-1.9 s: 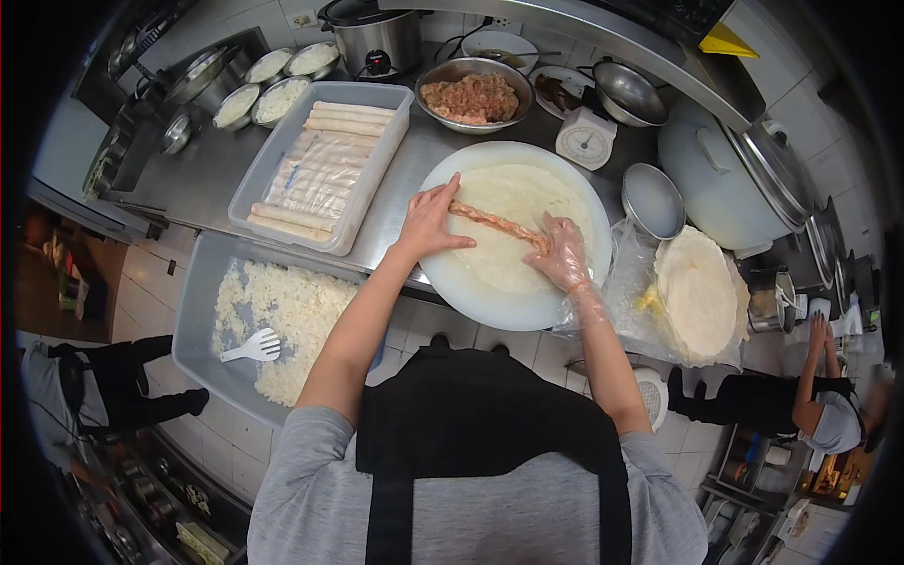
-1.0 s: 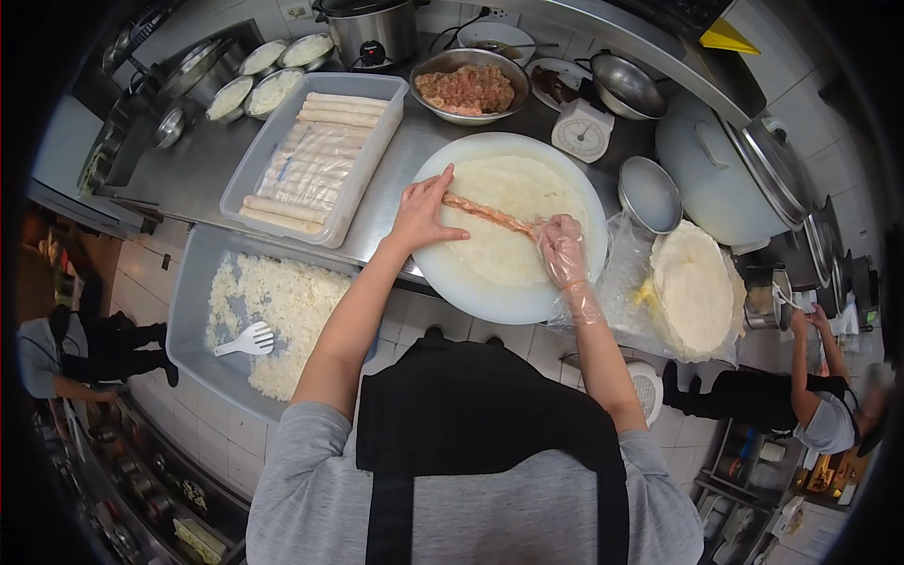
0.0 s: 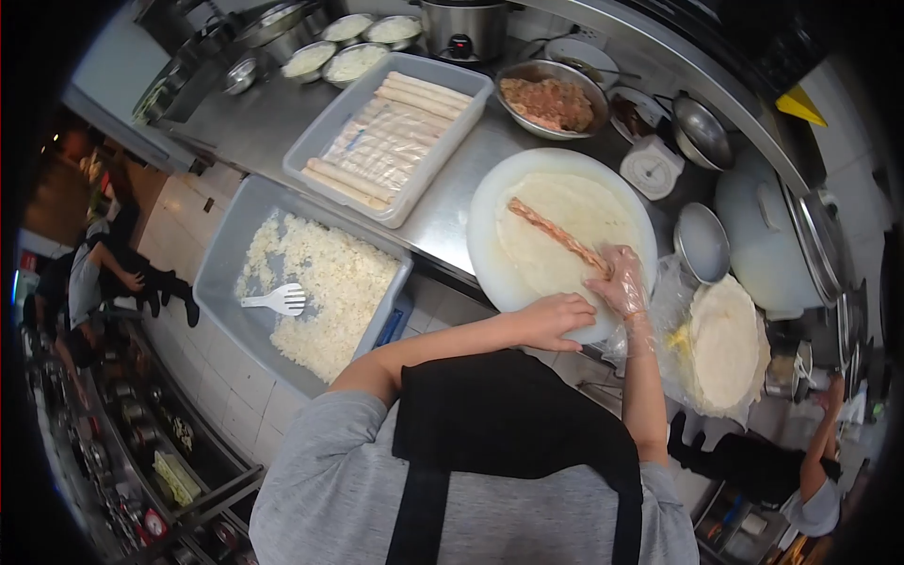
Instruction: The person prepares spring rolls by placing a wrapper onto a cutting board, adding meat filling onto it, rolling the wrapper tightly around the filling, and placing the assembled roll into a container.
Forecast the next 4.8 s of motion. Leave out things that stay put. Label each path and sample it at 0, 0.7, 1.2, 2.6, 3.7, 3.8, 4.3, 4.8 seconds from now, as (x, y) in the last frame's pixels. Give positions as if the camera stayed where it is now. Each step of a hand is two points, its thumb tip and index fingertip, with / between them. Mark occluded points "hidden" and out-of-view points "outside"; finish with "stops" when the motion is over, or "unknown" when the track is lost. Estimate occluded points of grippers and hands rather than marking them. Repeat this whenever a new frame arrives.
right hand: (591, 272)/(601, 252) (596, 270)/(600, 255) (597, 273)/(605, 257) (581, 262)/(588, 250) (527, 217)/(535, 215) (526, 215)/(533, 213) (508, 213)/(519, 206) (590, 275)/(607, 259)

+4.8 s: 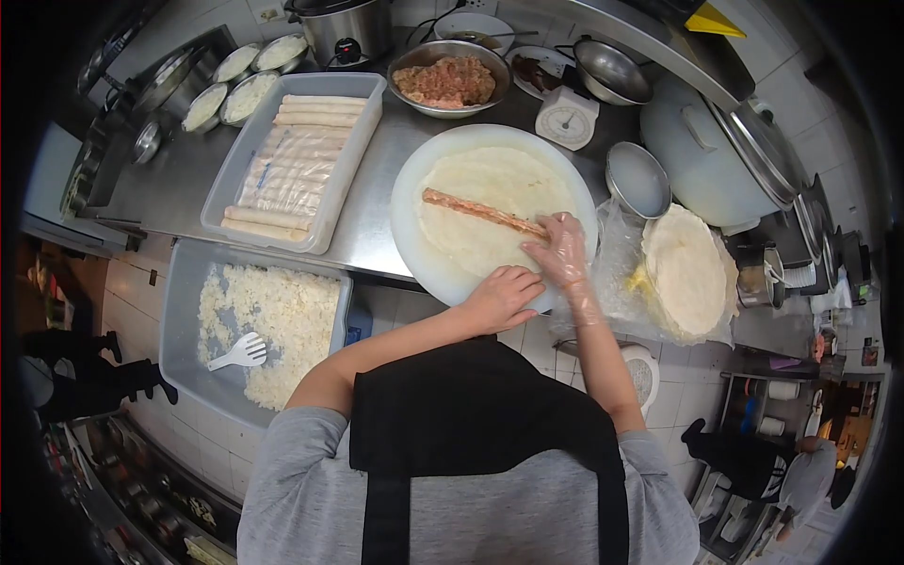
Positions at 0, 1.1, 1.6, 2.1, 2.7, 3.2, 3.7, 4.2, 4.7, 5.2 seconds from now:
thin round spring roll wrapper: (497, 212) (497, 212) (497, 212) (503, 192) (501, 187) (504, 193) (495, 191) stops
left hand: (531, 315)/(543, 288) (527, 314)/(542, 290) (462, 278)/(465, 265) (477, 233)/(484, 214) (482, 209)/(491, 188) (458, 211)/(463, 190) (540, 233)/(540, 216) (557, 242)/(557, 225) (514, 228)/(513, 204) (459, 209)/(456, 187)
right hand: (528, 243)/(541, 222) (547, 252)/(557, 225) (575, 277)/(592, 256) (543, 240)/(549, 227) (560, 178)/(567, 172) (554, 231)/(560, 220) (524, 168)/(533, 180) (522, 166)/(537, 180) (511, 167)/(530, 172) (476, 159)/(489, 160)

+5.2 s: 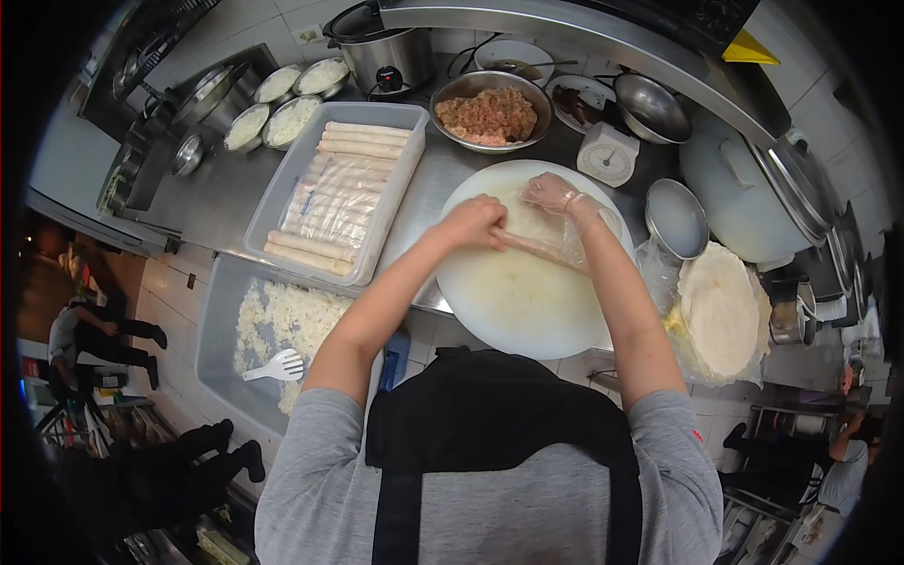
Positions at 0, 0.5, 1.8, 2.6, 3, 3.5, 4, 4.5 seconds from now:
left hand: (500, 248)/(499, 226) (490, 248)/(491, 231) (538, 264)/(537, 248) (564, 274)/(563, 258) (579, 281)/(578, 263) (590, 290)/(587, 269) (594, 295)/(595, 273) (490, 248)/(490, 233)
right hand: (518, 197)/(531, 197) (519, 197)/(533, 197) (531, 195)/(537, 201) stops

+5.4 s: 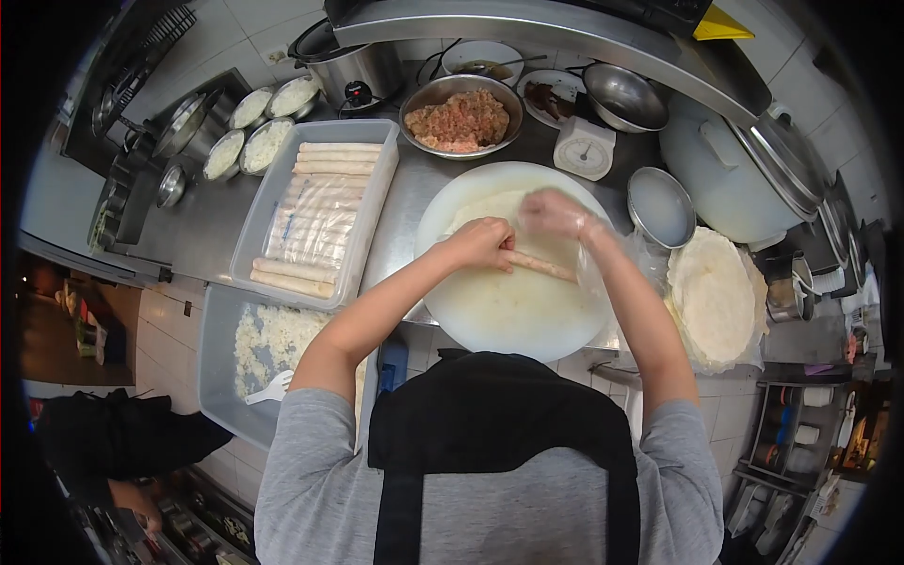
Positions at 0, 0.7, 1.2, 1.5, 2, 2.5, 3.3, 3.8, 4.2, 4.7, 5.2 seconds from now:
thin round spring roll wrapper: (517, 237) (531, 244) (532, 238) (524, 236) (522, 230) (521, 230) (520, 267) (525, 272) (520, 271) stops
left hand: (506, 271)/(503, 251) (491, 269)/(489, 251) (480, 240)/(483, 235) (507, 278)/(530, 255) (515, 258)/(532, 233) (509, 250)/(531, 240) (527, 322)/(535, 278) (521, 320)/(516, 276) (530, 328)/(529, 282) stops
right hand: (517, 220)/(526, 217) (563, 283)/(571, 269) (575, 265)/(578, 259) (572, 269)/(570, 261) (559, 261)/(556, 249) (558, 255)/(557, 246) (678, 206)/(681, 202) (659, 215)/(670, 206) (615, 233)/(618, 228) (546, 259)/(564, 255) (571, 273)/(584, 264)

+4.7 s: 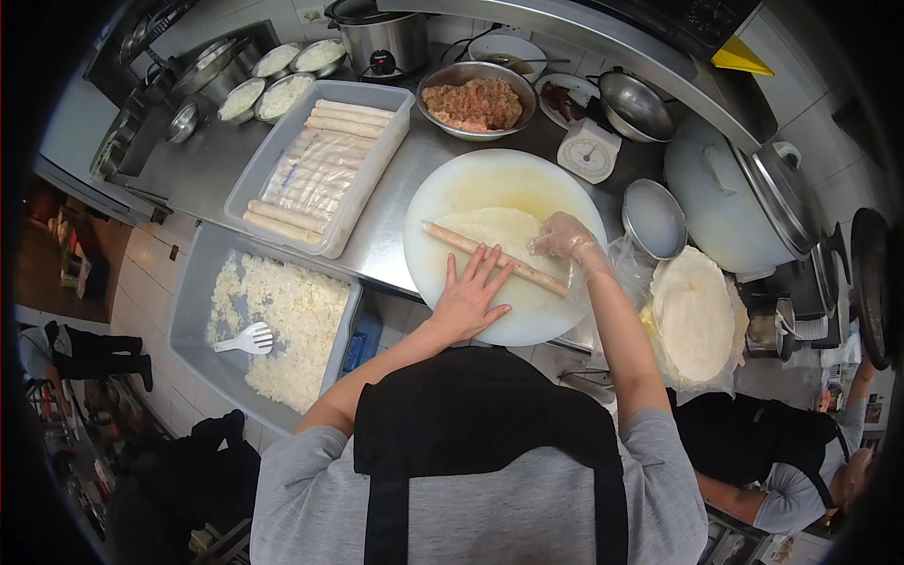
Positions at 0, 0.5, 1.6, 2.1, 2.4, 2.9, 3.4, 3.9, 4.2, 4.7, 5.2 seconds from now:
right hand: (534, 246)/(552, 246) (556, 264)/(570, 259) (522, 222)/(538, 220) (515, 226)/(530, 219) (533, 230)/(547, 227) (645, 225)/(660, 221) (580, 270)/(596, 267) (556, 270)/(568, 263) (571, 281)/(585, 274) (561, 246)/(575, 247) (647, 222)/(663, 217)

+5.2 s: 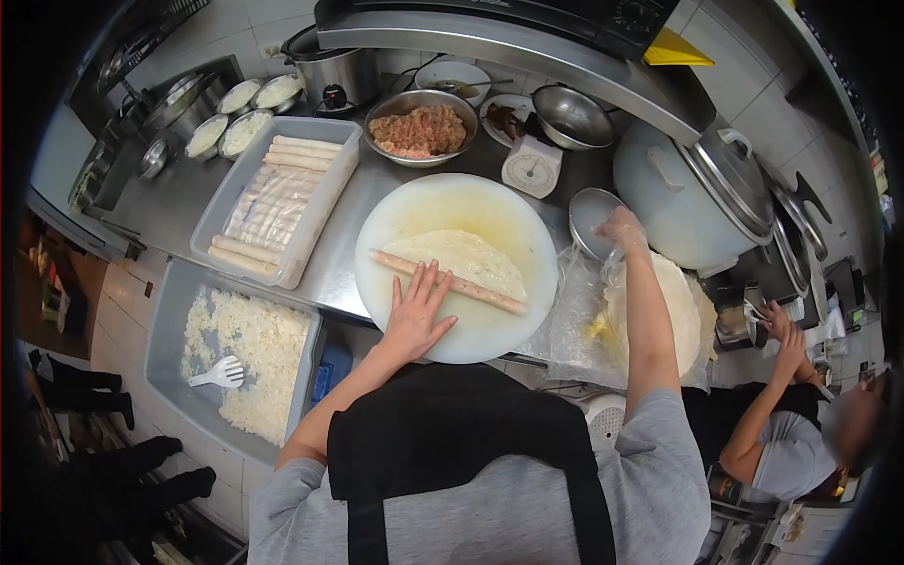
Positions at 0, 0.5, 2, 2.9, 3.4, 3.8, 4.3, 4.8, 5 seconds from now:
thin round spring roll wrapper: (452, 271) (437, 271) hidden (424, 268) (432, 269) (435, 268) (435, 266) hidden hidden
left hand: (452, 320)/(449, 274) (437, 319)/(430, 273) unknown
right hand: (596, 230)/(613, 223) (443, 235)/(462, 229) (597, 224)/(614, 222) (398, 253)/(412, 239) (406, 243)/(424, 225) (402, 248)/(416, 229) (430, 259)/(444, 238) (430, 250)/(443, 231) (449, 241)/(463, 227)

